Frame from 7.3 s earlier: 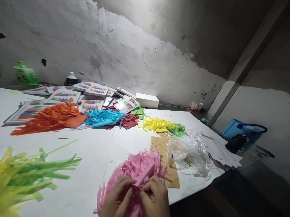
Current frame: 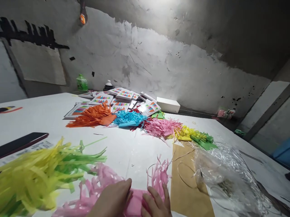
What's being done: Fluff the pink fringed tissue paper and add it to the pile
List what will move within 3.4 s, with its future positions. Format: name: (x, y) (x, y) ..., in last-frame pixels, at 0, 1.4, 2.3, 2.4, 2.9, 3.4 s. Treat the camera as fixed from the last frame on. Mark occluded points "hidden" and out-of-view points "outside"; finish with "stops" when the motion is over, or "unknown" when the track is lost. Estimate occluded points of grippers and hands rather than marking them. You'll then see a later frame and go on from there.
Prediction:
pink fringed tissue sheet: (129, 196) hidden (129, 203) stops

